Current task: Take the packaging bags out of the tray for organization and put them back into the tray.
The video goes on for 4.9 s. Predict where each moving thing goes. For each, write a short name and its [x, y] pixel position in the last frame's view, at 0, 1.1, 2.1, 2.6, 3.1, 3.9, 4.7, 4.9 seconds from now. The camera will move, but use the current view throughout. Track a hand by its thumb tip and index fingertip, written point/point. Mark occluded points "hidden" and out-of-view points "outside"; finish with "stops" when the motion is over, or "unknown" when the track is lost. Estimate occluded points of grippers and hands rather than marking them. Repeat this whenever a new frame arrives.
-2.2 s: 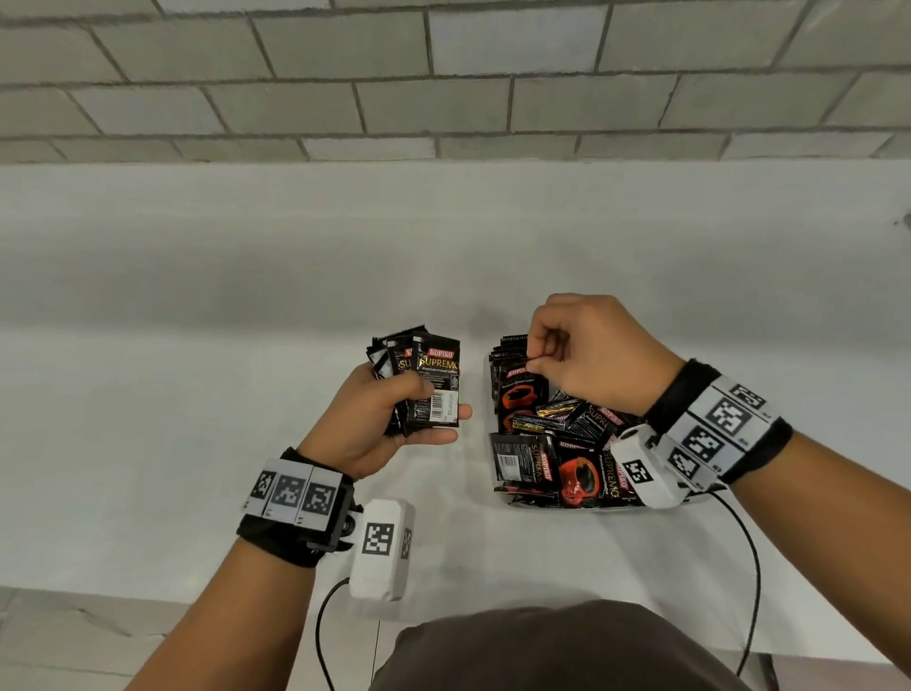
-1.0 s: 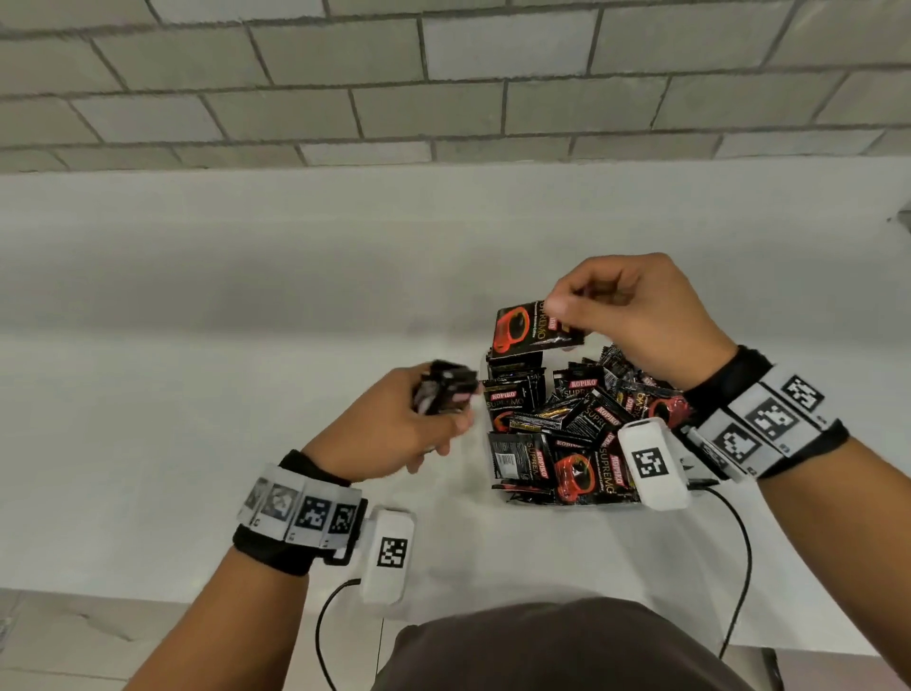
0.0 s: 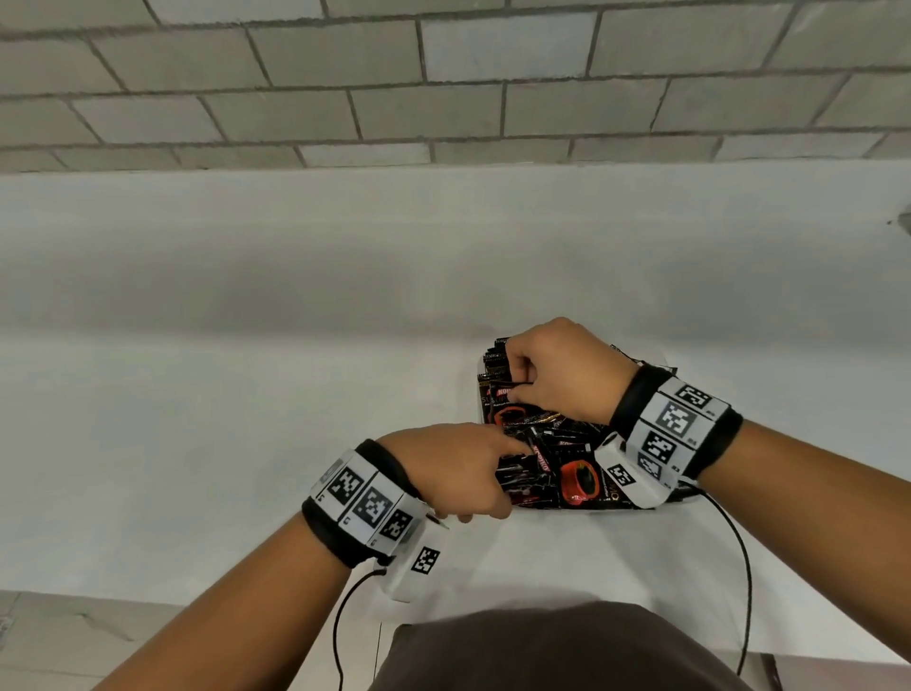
stack of black coffee sachets: [515, 467] [514, 462] [502, 449] [441, 382] [448, 373] [458, 364] [396, 380] [402, 378]
black sachet with red cup print: hidden hidden hidden hidden [486, 395] [519, 377] [508, 407] [511, 408]
left hand: [507, 501]/[535, 454] [516, 500]/[533, 473] [511, 486]/[533, 450] [465, 410]/[473, 385] [495, 367]/[512, 364] [510, 394]/[509, 355] [422, 377]/[436, 353] [428, 378]/[441, 351]
right hand: [510, 394]/[521, 384] [524, 409]/[508, 340] [526, 406]/[514, 325] [526, 357]/[524, 304] [489, 380]/[493, 327] [509, 341]/[501, 317] [518, 396]/[528, 385] [521, 402]/[530, 385]

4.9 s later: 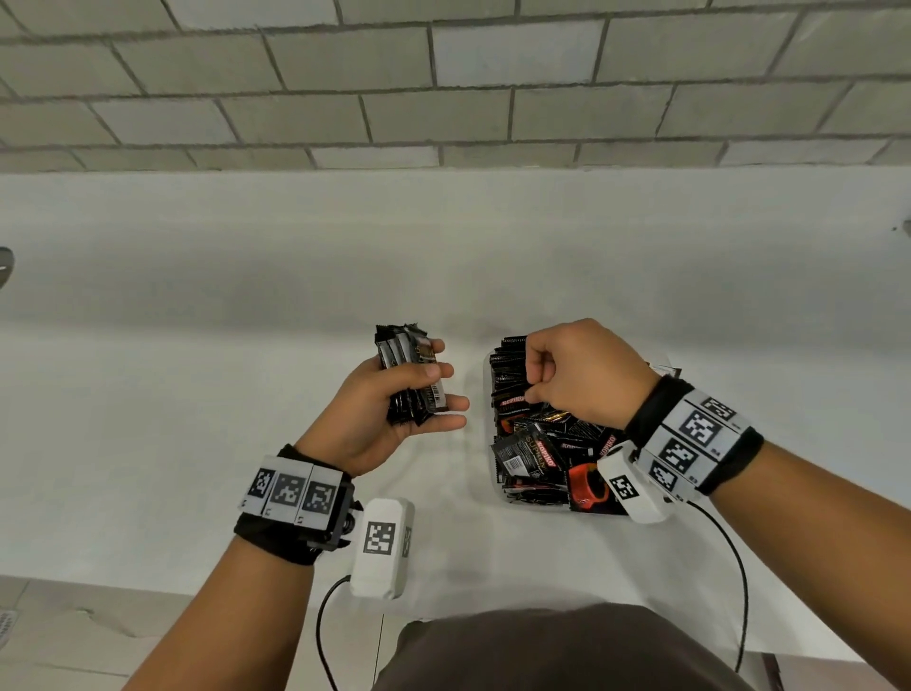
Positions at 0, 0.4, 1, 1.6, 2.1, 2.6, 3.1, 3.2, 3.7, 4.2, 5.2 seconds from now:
stack of black coffee sachets: [410, 373] [440, 373] [453, 354] [419, 373] [431, 385] [447, 380] [444, 375] [442, 358] [428, 359] [409, 379] [442, 383]
black sachet with red cup print: hidden [492, 384] [507, 369] [523, 396] [509, 414] [508, 409] hidden hidden hidden hidden hidden
black sachet with red cup print: hidden hidden hidden hidden hidden [462, 381] [474, 339] [477, 390] [516, 372] [512, 413] hidden
black sachet with red cup print: hidden hidden hidden hidden hidden hidden hidden hidden hidden [417, 380] [485, 370]
left hand: [435, 373]/[448, 347] [478, 391]/[490, 360] [500, 388]/[502, 350] [443, 374]/[453, 356] [453, 389]/[470, 374] [460, 388]/[482, 373] [455, 331]/[493, 351] [476, 361]/[491, 351] [475, 365]/[472, 364] [433, 391]/[444, 366] [456, 351]/[492, 359]
right hand: [526, 399]/[534, 383] [494, 352]/[499, 333] [516, 343]/[508, 328] [534, 382]/[536, 375] [517, 399]/[540, 389] [508, 356]/[527, 351] [497, 367]/[498, 360] [494, 402]/[486, 391] [541, 350]/[538, 345] [535, 394]/[535, 399] [514, 385]/[493, 379]

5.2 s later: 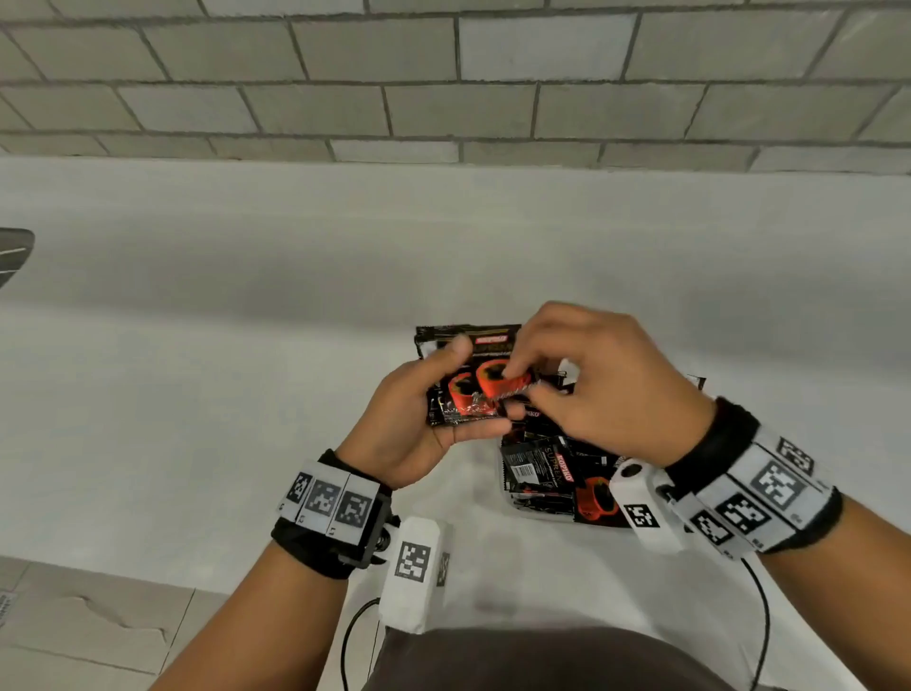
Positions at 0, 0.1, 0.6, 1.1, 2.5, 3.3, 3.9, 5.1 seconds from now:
stack of black coffee sachets: [453, 378] [454, 363] [412, 363] [427, 380] [526, 389] [516, 376] [485, 361] [458, 371]
black sachet with red cup print: [498, 366] [489, 379] [524, 371] [539, 400] hidden hidden hidden hidden
handful of black coffee sachets: hidden hidden [535, 465] [535, 465] [536, 463] [552, 457] [605, 365] hidden
left hand: [469, 344]/[506, 356] [482, 376]/[500, 358] [445, 365]/[449, 363] [446, 388]/[457, 380] [522, 427]/[519, 368] [517, 416]/[508, 367] [532, 402]/[494, 358] [506, 372]/[529, 361]
right hand: [529, 383]/[507, 375] [527, 404]/[498, 392] [544, 350]/[543, 345] [560, 384]/[559, 382] [555, 465]/[532, 449] [559, 469]/[524, 436] [607, 378]/[602, 347] [565, 380]/[510, 372]

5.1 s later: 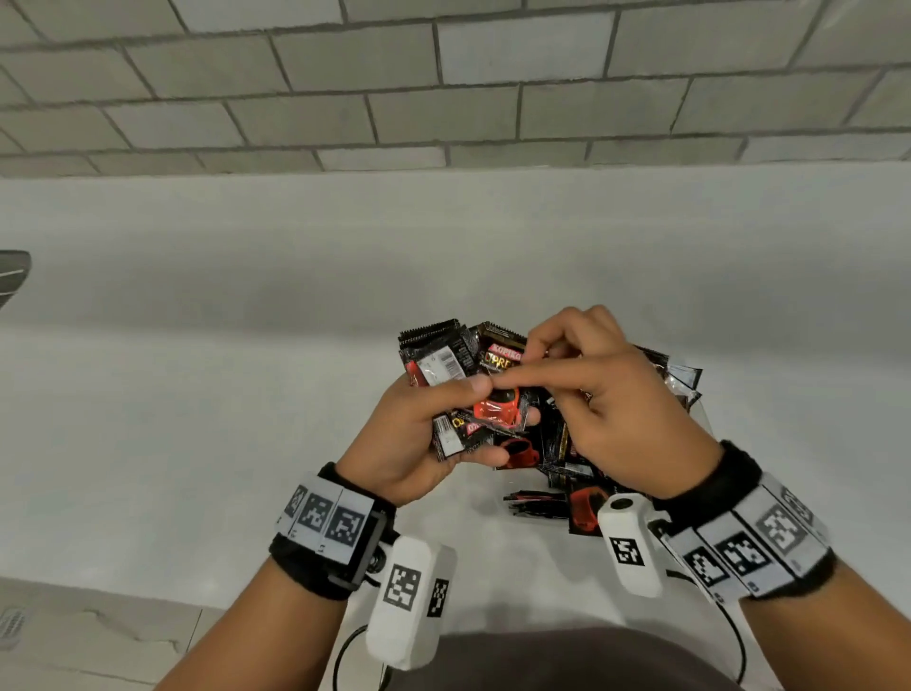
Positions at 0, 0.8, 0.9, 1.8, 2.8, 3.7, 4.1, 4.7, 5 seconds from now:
stack of black coffee sachets: [444, 379] [429, 396] [426, 396] [465, 400] [431, 376] [483, 506] [481, 515] [501, 552] [517, 578]
black sachet with red cup print: [500, 382] [518, 440] [518, 444] hidden [511, 445] hidden hidden hidden hidden
black sachet with red cup print: hidden [445, 393] [445, 391] [506, 391] [521, 379] [511, 428] hidden hidden hidden
left hand: [492, 379]/[515, 367] [453, 387]/[465, 372] [451, 404]/[466, 376] [502, 414]/[513, 370] [458, 390]/[463, 376] [481, 535]/[526, 476] [477, 540]/[512, 526] [464, 544]/[495, 555] [489, 570]/[521, 568]
right hand: [553, 384]/[496, 378] [532, 422]/[528, 414] [526, 431]/[526, 422] [522, 400]/[524, 361] [543, 364]/[549, 354] [523, 435]/[521, 427] [538, 526]/[533, 492] [544, 491]/[530, 476] [553, 497]/[536, 485]

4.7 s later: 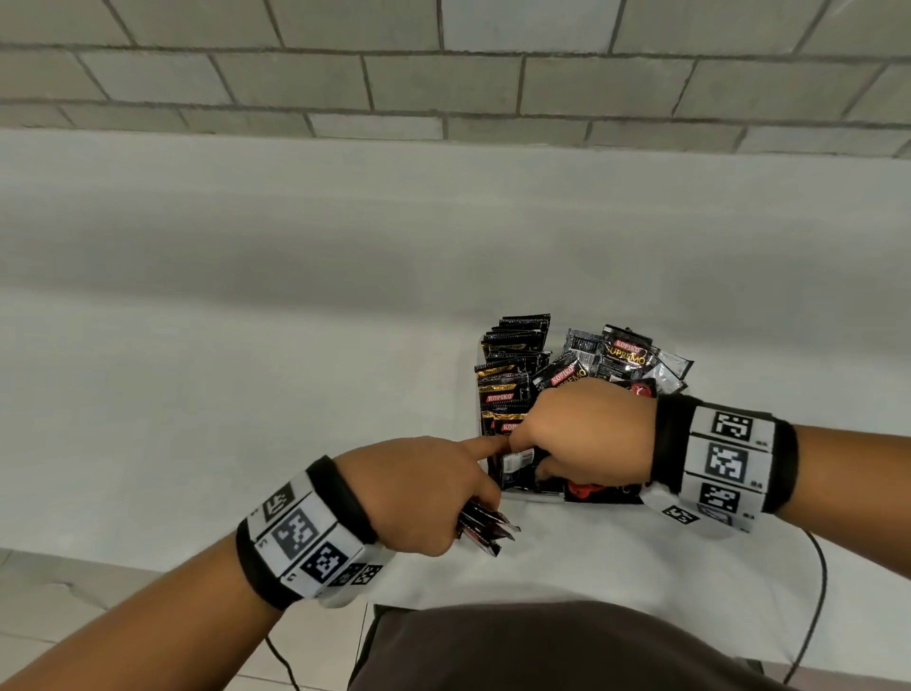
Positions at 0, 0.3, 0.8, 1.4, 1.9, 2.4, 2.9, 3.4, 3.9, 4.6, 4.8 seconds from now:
stack of black coffee sachets: [485, 526] [500, 552] [524, 548] [517, 543] [514, 539] [518, 540] [465, 468] [463, 354] [407, 352] [491, 384] [469, 365]
small bunch of black coffee sachets: [524, 464] [536, 469] [551, 415] [642, 370] hidden hidden hidden hidden hidden hidden hidden
black sachet with red cup print: hidden hidden hidden [574, 464] [557, 463] [605, 376] [636, 299] [480, 302] [417, 356] hidden hidden
left hand: [450, 517]/[479, 529] [473, 543]/[504, 542] [496, 548]/[519, 537] [497, 543]/[521, 528] [499, 537]/[517, 529] [498, 538]/[518, 525] [466, 489]/[499, 459] [493, 310]/[522, 309] [433, 343]/[452, 336] [509, 382]/[526, 366] [491, 365]/[500, 344]
right hand: [530, 468]/[517, 453] [539, 474]/[522, 462] [551, 423]/[536, 410] [639, 375]/[628, 346] [552, 474]/[521, 419] [599, 392]/[591, 383] [626, 321]/[617, 309] [482, 327]/[468, 275] [519, 516]/[518, 477] [535, 351]/[535, 344] [521, 347]/[536, 351]

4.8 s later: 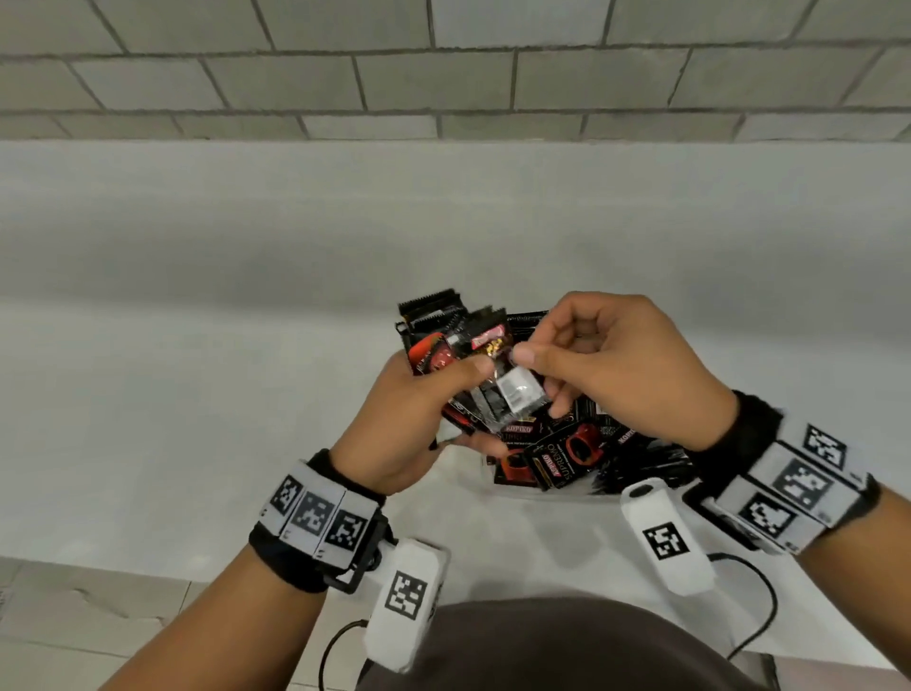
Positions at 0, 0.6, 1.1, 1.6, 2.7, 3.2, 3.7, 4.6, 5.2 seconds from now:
stack of black coffee sachets: [467, 365] [400, 359] [400, 364] [402, 367] [398, 370] [404, 370] [451, 435] [522, 549] [521, 543]
black sachet with red cup print: hidden [547, 390] [540, 464] [543, 476] [552, 467] [552, 473] hidden hidden hidden
left hand: [489, 364]/[497, 342] [419, 357]/[425, 334] [418, 362]/[425, 340] [418, 364]/[426, 339] [413, 369]/[423, 343] [419, 369]/[430, 345] [456, 464]/[481, 418] [482, 556]/[518, 522] [481, 548]/[515, 520]
right hand: [518, 345]/[534, 348] [574, 396]/[566, 392] [537, 457]/[549, 436] [511, 455]/[484, 424] [533, 432]/[531, 423] [532, 446]/[505, 422] [513, 453]/[507, 419] [543, 460]/[547, 412] [603, 400]/[576, 402]

